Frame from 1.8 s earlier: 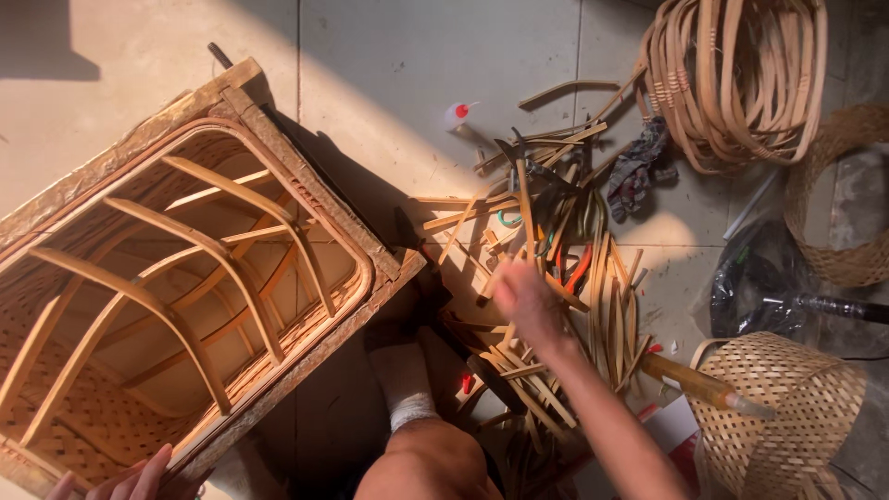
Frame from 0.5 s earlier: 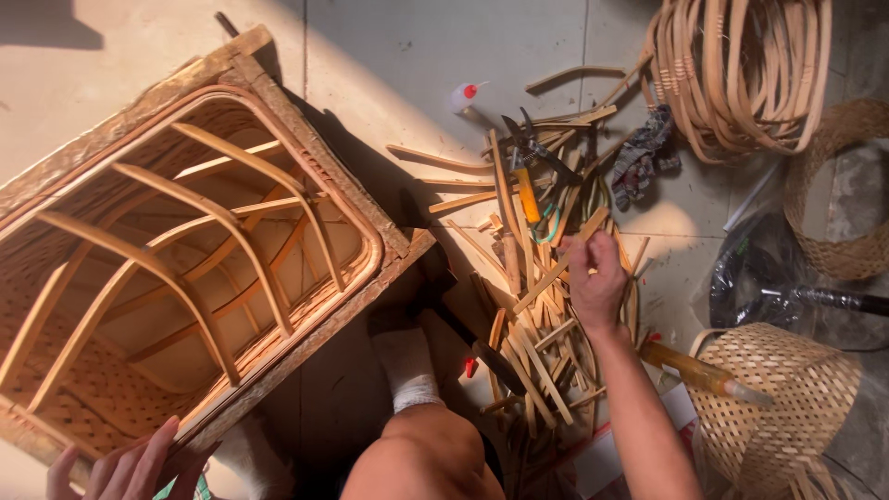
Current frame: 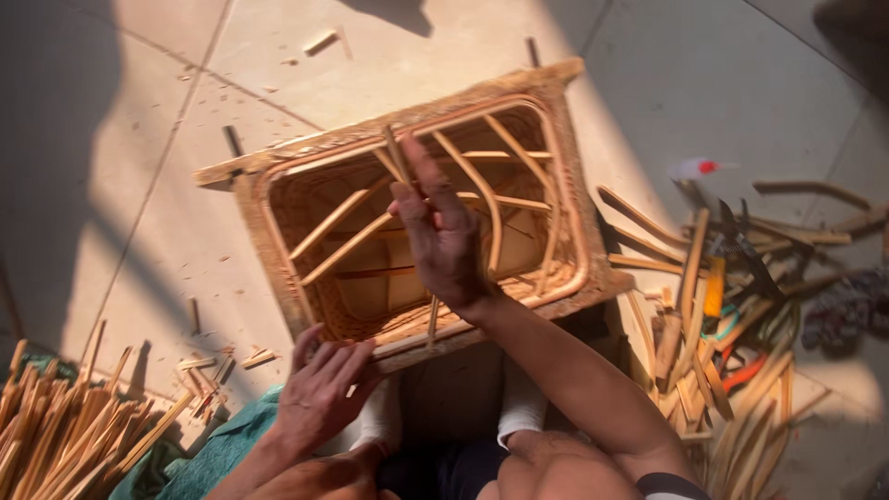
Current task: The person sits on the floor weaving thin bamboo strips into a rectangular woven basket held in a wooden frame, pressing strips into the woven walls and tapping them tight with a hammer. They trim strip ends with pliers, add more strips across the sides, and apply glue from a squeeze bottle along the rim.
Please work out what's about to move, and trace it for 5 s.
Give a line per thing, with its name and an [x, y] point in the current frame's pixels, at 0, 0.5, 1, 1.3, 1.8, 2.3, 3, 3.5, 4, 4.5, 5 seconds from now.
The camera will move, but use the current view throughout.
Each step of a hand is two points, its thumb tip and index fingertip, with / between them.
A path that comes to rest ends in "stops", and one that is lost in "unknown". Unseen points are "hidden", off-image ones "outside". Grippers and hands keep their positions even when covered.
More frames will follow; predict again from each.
woven basket in wooden frame: [414, 222] [430, 224] [422, 230] [434, 229] [419, 244] [402, 232] [419, 226] stops
bent bamboo strip: [428, 229] [396, 231] [388, 240] [393, 253] [382, 257] [378, 232] stops
hammer: hidden hidden hidden hidden hidden [603, 354] [569, 380] [518, 361] [529, 361] [452, 379] [577, 335]
left hand: [376, 372]/[370, 338] [379, 373]/[372, 337] [350, 278]/[337, 239] [322, 182]/[342, 147] [299, 219]/[312, 171] [381, 434]/[374, 356] [364, 409]/[387, 344] [360, 373]/[387, 341] [327, 338]/[291, 287] [327, 341]/[295, 289] [324, 340]/[299, 288]
right hand: [415, 198]/[423, 147] [376, 185]/[379, 148] [352, 191]/[351, 153] [349, 199]/[346, 169] [396, 237]/[390, 189] [595, 353]/[598, 347] [567, 387]/[559, 349] [521, 374]/[500, 328] [531, 374]/[518, 331] [462, 392]/[444, 344] [582, 350]/[570, 307]

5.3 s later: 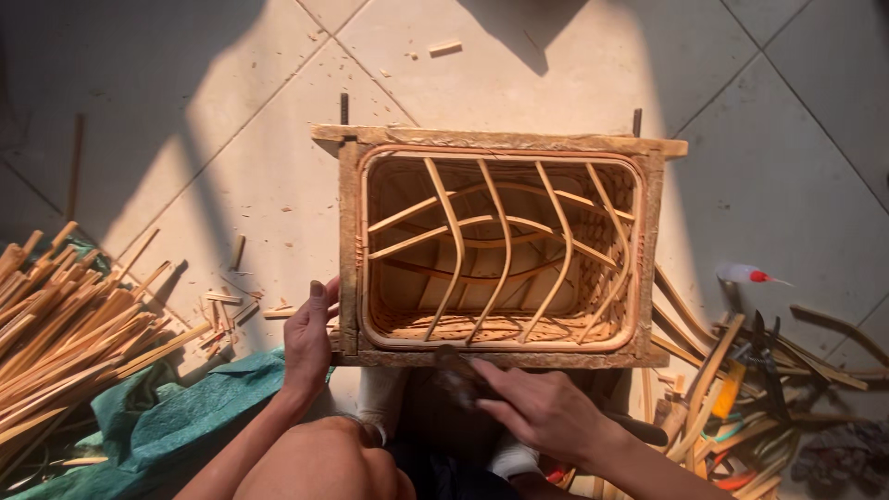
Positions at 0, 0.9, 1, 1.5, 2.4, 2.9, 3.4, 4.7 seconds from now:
woven basket in wooden frame: [500, 250] [501, 245] [501, 245] [499, 242] [476, 255] [475, 267] [469, 266] [429, 253]
hammer: [500, 396] [404, 256] [411, 243] [419, 166] [599, 155] [641, 171] [658, 197] [661, 386]
left hand: [317, 288]/[345, 274] [317, 285]/[355, 279] [322, 285]/[356, 279] [326, 286]/[357, 280] [393, 90]/[394, 105] [461, 100]/[419, 151] [519, 105]/[472, 153] [352, 369]/[380, 358]
right hand: [490, 411]/[483, 360] [386, 271]/[381, 227] [394, 255]/[389, 214] [404, 172]/[398, 142] [585, 152]/[583, 114] [632, 164]/[634, 131] [662, 184]/[662, 159] [649, 379]/[642, 361]

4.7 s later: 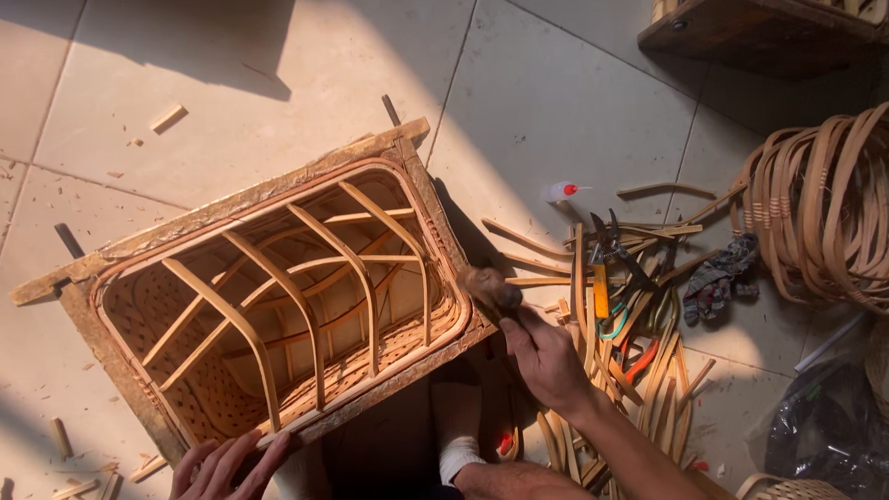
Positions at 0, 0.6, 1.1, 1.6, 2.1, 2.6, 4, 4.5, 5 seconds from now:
woven basket in wooden frame: [285, 306] [286, 301] [292, 299] [269, 277] [230, 236] [327, 215] [347, 234] stops
hammer: [517, 322] [502, 367] [490, 382] [574, 284] [428, 191] [515, 286] [275, 95] [278, 169] [447, 105]
left hand: [262, 459]/[282, 433] [281, 483]/[282, 431] [277, 461]/[267, 423] [142, 424]/[170, 390] [229, 378]/[204, 361] [238, 292]/[215, 251] [319, 397]/[304, 360] [309, 397]/[302, 363] [305, 409]/[325, 374]
right hand: [503, 322]/[496, 308] [502, 382]/[499, 340] [491, 392]/[485, 354] [542, 290]/[549, 272] [405, 189]/[414, 176] [496, 285]/[497, 287] [245, 105]/[233, 73] [268, 158]/[256, 129] [417, 73]/[417, 88]

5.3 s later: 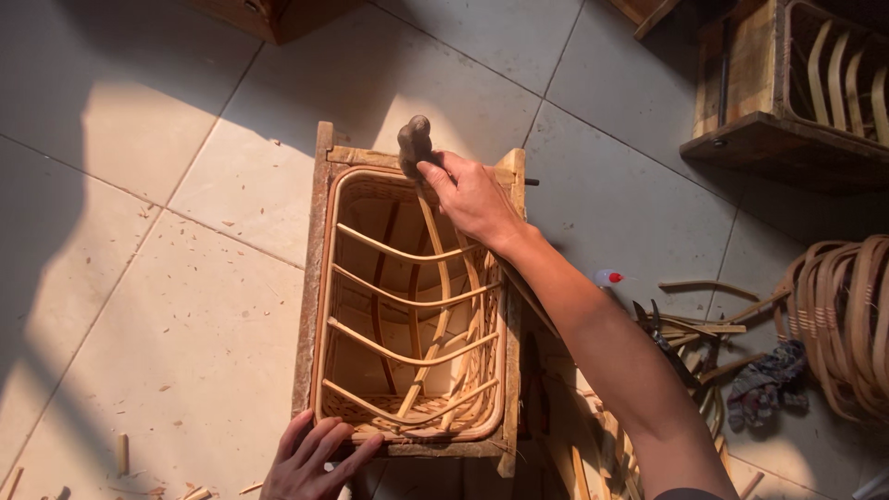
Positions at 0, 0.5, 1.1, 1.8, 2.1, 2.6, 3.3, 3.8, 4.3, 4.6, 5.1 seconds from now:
woven basket in wooden frame: [413, 303] [413, 303] [412, 291] [416, 288] [417, 286] [419, 287] [418, 285] [415, 287] [402, 292] [414, 298] [415, 299]
hammer: [444, 183] [367, 177] [587, 435] [529, 481] [545, 478] [574, 475] [552, 490] [552, 483] [552, 476] hidden hidden
glue squeeze bottle with red cap: [606, 278] [606, 278] [606, 278] [606, 278] [606, 278] [606, 278] [606, 278] [606, 278] [610, 276] [583, 246] [451, 181]
left hand: [346, 458]/[374, 429] [345, 454]/[376, 427] [339, 463]/[379, 435] [334, 460]/[383, 432] [338, 459]/[381, 432] [323, 423]/[307, 372] [313, 419]/[294, 382] [354, 456]/[355, 424] [328, 462]/[370, 432] [359, 442]/[358, 405] [365, 202]/[322, 174]
right hand: [428, 162]/[424, 165] [355, 168]/[359, 179] [560, 438]/[551, 419] [522, 488]/[514, 448] [546, 475]/[544, 442] [561, 489]/[578, 468] [548, 499]/[566, 497] [613, 398]/[623, 390] [590, 266]/[608, 262] [571, 258]/[584, 236] [461, 200]/[461, 166]

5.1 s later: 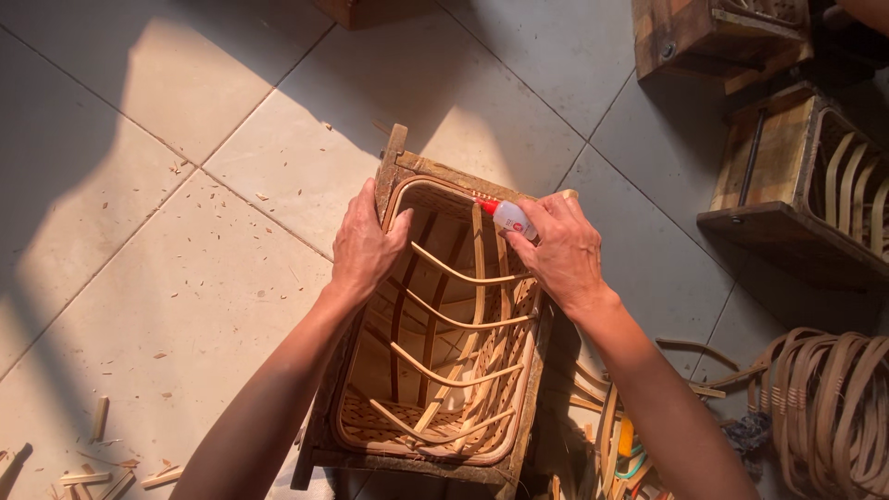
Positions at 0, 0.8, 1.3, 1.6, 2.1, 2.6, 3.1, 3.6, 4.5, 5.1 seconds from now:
glue squeeze bottle with red cap: [510, 218] [485, 198] [510, 208] [512, 211] [541, 222] [571, 226] [578, 231] [591, 240] [561, 324] [549, 372]
left hand: [408, 214]/[369, 176] [397, 218]/[371, 180] stops
right hand: [509, 235]/[518, 203] [491, 219]/[497, 187] [508, 227]/[518, 194] [511, 228]/[519, 200] [538, 240]/[549, 211] [561, 240]/[574, 213] [575, 246]/[585, 220] [582, 253]/[593, 229] [562, 320]/[542, 331] [548, 365]/[530, 374]

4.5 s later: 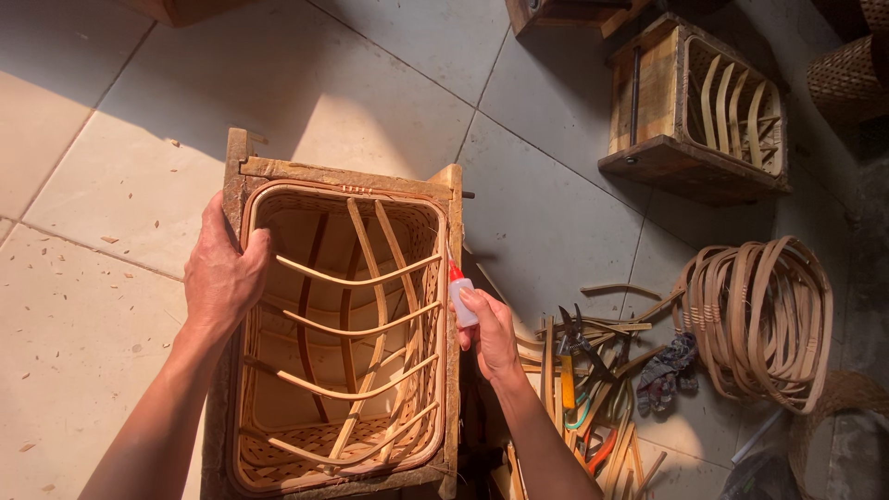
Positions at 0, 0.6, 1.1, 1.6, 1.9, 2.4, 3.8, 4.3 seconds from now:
woven basket in wooden frame: [340, 333] [343, 328] [345, 328] [346, 323] [343, 324] [340, 319] [347, 306] [351, 307]
glue squeeze bottle with red cap: [463, 299] [458, 348] [464, 338] [464, 401] [461, 394] [458, 449] [464, 472] [447, 477]
left hand: [260, 231]/[224, 191] [265, 229]/[226, 191] [265, 230]/[227, 190] [266, 228]/[228, 188] [263, 231]/[230, 190] [260, 231]/[230, 190] [241, 492]/[207, 431] [253, 483]/[220, 426]
right hand: [470, 293]/[456, 308] [465, 341]/[452, 354] [471, 331]/[455, 347] [471, 395]/[457, 403] [469, 392]/[455, 406] [463, 446]/[453, 457] [471, 492]/[472, 453] [452, 492]/[453, 457]

